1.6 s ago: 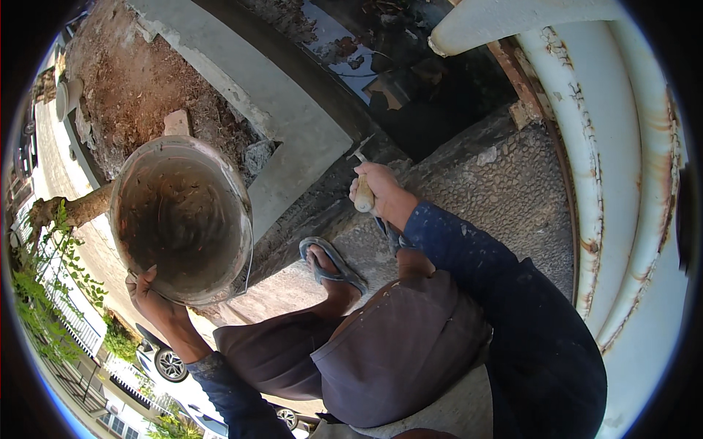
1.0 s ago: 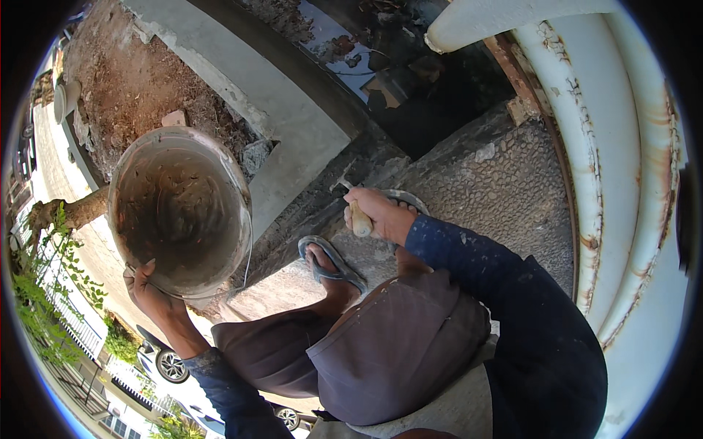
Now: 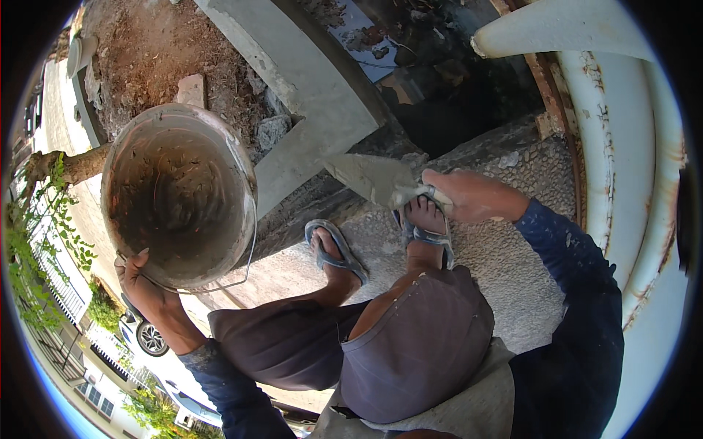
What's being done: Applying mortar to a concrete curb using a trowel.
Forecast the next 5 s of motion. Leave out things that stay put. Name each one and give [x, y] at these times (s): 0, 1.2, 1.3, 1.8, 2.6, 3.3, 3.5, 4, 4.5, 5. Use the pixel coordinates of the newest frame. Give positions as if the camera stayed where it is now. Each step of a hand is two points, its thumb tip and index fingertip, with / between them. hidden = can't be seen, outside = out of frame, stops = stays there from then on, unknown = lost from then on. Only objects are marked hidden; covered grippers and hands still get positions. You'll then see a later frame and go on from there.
mortar bucket: [179, 196] [179, 196] [178, 197] [179, 194] [181, 193] [187, 189] [199, 182] [228, 165] [246, 168] [190, 196]
wooden-handled trowel: [384, 183] [366, 87] [374, 107] [364, 102] [367, 119] [353, 55] [311, 59] [244, 149] [255, 139] [399, 100]
left hand: [142, 254]/[133, 239] [146, 259]/[133, 246] [146, 259]/[132, 245] [147, 261]/[133, 245] [148, 256]/[133, 239] [151, 249]/[137, 238] [159, 235]/[147, 227] [183, 201]/[173, 190] [193, 201]/[181, 188] [157, 240]/[146, 232]
right hand: [442, 220]/[430, 198] [406, 91]/[410, 81] [414, 109]/[415, 97] [405, 96]/[405, 84] [400, 108]/[400, 98] [386, 70]/[394, 62] [373, 89]/[379, 71] [300, 140]/[291, 129] [321, 146]/[314, 121] [451, 102]/[450, 86]

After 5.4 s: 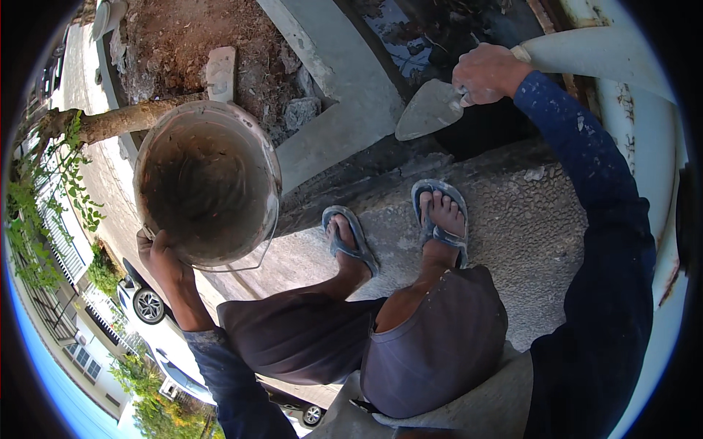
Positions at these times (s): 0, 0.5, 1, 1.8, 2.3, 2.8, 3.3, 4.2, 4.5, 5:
mortar bucket: [208, 183] [211, 195] [207, 199] [205, 267] [227, 271] [218, 252] [217, 245] [242, 215] [263, 218] [261, 226]
wooden-handled trowel: [435, 106] [411, 87] [372, 91] [411, 133] [453, 142] [424, 132] [405, 139] [308, 186] [300, 176] [320, 111]
left hand: [166, 233]/[157, 221] [167, 245]/[159, 234] [168, 256]/[156, 241] [185, 335]/[161, 311] [212, 327]/[195, 315] [205, 307]/[185, 292] [205, 296]/[185, 285] [217, 253]/[205, 248] [228, 253]/[217, 238] [223, 255]/[218, 247]
right hand: [472, 102]/[470, 88] [425, 59]/[425, 44] [430, 105]/[428, 90] [458, 129]/[449, 118] [491, 160]/[489, 152] [452, 148]/[460, 145] [443, 136]/[450, 131] [366, 196]/[387, 203] [343, 175]/[363, 152] [391, 132]/[385, 110]

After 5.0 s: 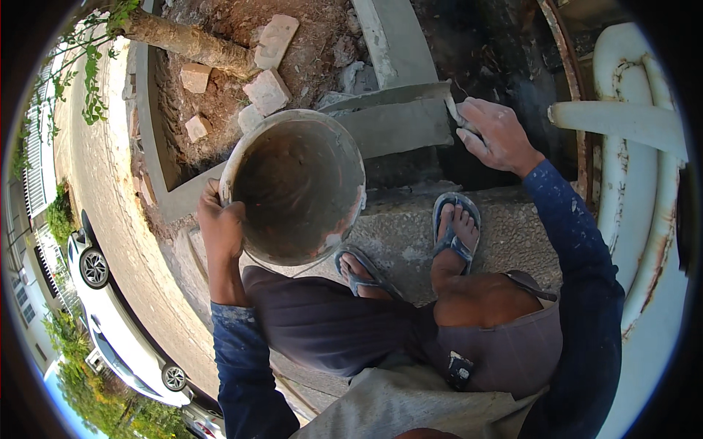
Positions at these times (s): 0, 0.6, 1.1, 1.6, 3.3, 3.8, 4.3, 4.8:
mortar bucket: [293, 188] [294, 187] [314, 168] [281, 171] [268, 176] [276, 173] [281, 169] [275, 169]
wooden-handled trowel: [409, 93] [452, 124] [400, 136] [454, 161] [470, 148] [462, 153] [469, 99] [421, 153]
left hand: [236, 207]/[235, 195] [235, 217]/[230, 200] [260, 197]/[255, 182] [229, 204]/[226, 185] [221, 206]/[214, 190] [225, 204]/[218, 188] [231, 203]/[225, 182] [224, 204]/[217, 189]
right hand: [464, 132]/[465, 114] [491, 143]/[490, 132] [447, 169]/[456, 156] [473, 216]/[483, 200] [480, 187]/[479, 184] [477, 168]/[481, 170] [478, 128]/[480, 128] [407, 194]/[420, 191]

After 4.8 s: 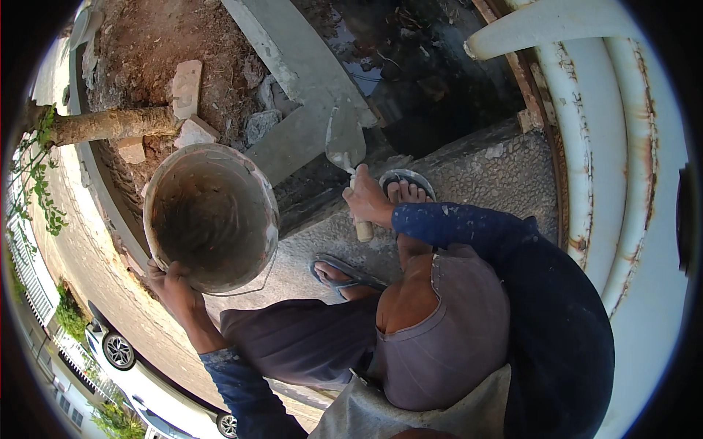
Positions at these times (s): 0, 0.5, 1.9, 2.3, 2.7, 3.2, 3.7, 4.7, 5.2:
mortar bucket: [211, 217] [217, 217] [197, 220] [201, 219] [198, 225] [199, 220] [204, 232] [200, 251] [202, 253]
wooden-handled trowel: [346, 144] [295, 196] [363, 154] [355, 154] [349, 154] [306, 189] [266, 214] [398, 132] [370, 121]
left hand: [180, 266]/[169, 255] [187, 258]/[177, 246] [176, 264]/[162, 255] [173, 266]/[162, 257] [173, 270]/[161, 263] [173, 266]/[161, 257] [178, 274]/[167, 266] [174, 290]/[164, 283] [175, 286]/[169, 281]
right hand: [346, 189]/[360, 181] [345, 196]/[340, 177] [383, 197]/[392, 186] [346, 203]/[359, 194] [342, 199]/[352, 189] [329, 225]/[329, 214] [327, 223]/[316, 205] [423, 139]/[426, 134] [393, 131]/[397, 129]

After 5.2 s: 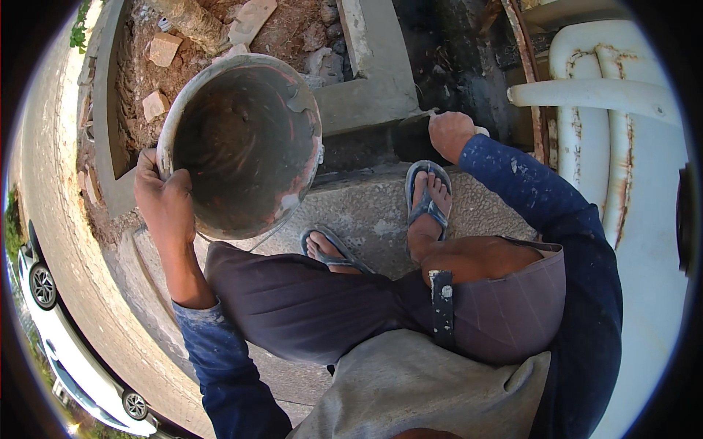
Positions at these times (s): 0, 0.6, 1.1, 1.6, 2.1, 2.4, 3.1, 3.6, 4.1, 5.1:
mortar bucket: [239, 147] [247, 145] [251, 142] [248, 145] [246, 143] [249, 141] [251, 139] [247, 143] [260, 146] [188, 179]
wooden-handled trowel: [423, 114] [433, 129] [402, 136] [418, 145] [459, 116] [450, 106] [453, 87] [447, 116] [374, 125] [412, 141]
left hand: [179, 175]/[176, 164] [182, 171]/[182, 158] [185, 170]/[182, 154] [184, 172]/[178, 159] [190, 165]/[188, 144] [192, 164]/[191, 142] [194, 163]/[192, 140] [196, 163]/[191, 144] [202, 161]/[198, 130] [148, 226]/[135, 199]
right hand: [440, 129]/[441, 129] [444, 148]/[446, 146] [417, 159]/[417, 155] [449, 165]/[449, 159] [475, 129]/[476, 130] [466, 121]/[466, 124] [469, 101]/[468, 103] [464, 128]/[463, 130] [417, 152]/[409, 162] [429, 148]/[427, 147]

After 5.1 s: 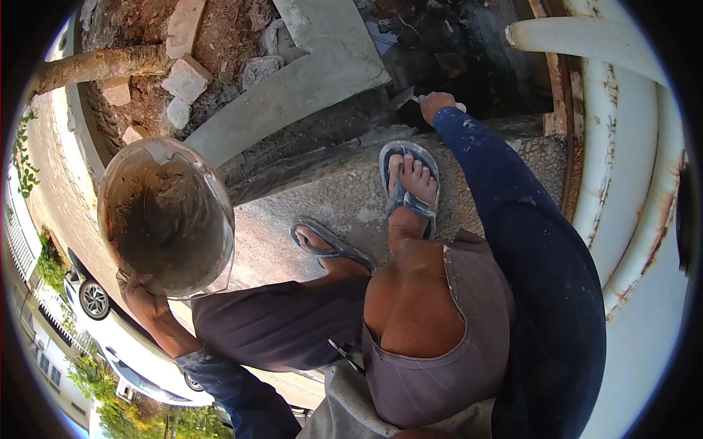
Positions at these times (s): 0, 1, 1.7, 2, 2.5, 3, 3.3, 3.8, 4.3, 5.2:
mortar bucket: [166, 217] [169, 216] [169, 211] [171, 210] [167, 208] [166, 200] stops
wooden-handled trowel: [405, 98] [405, 81] [425, 86] [421, 83] [408, 104] [398, 88] [409, 80] [398, 61] [392, 65] [412, 88]
left hand: [145, 271]/[131, 252] [145, 271]/[131, 251] [147, 266]/[132, 251] [148, 259]/[133, 242] [148, 252]/[149, 243] [149, 245]/[148, 235] [149, 247]/[148, 237] [145, 246]/[147, 239] [146, 245]/[148, 236] [145, 248]/[139, 237]
right hand: [426, 104]/[426, 103] [433, 99]/[428, 86] [473, 107]/[458, 85] [457, 96]/[455, 89] [424, 110]/[427, 109] [420, 100]/[420, 97] [431, 92]/[432, 87] [432, 83]/[434, 77] [428, 87]/[430, 79] [440, 100]/[436, 98]

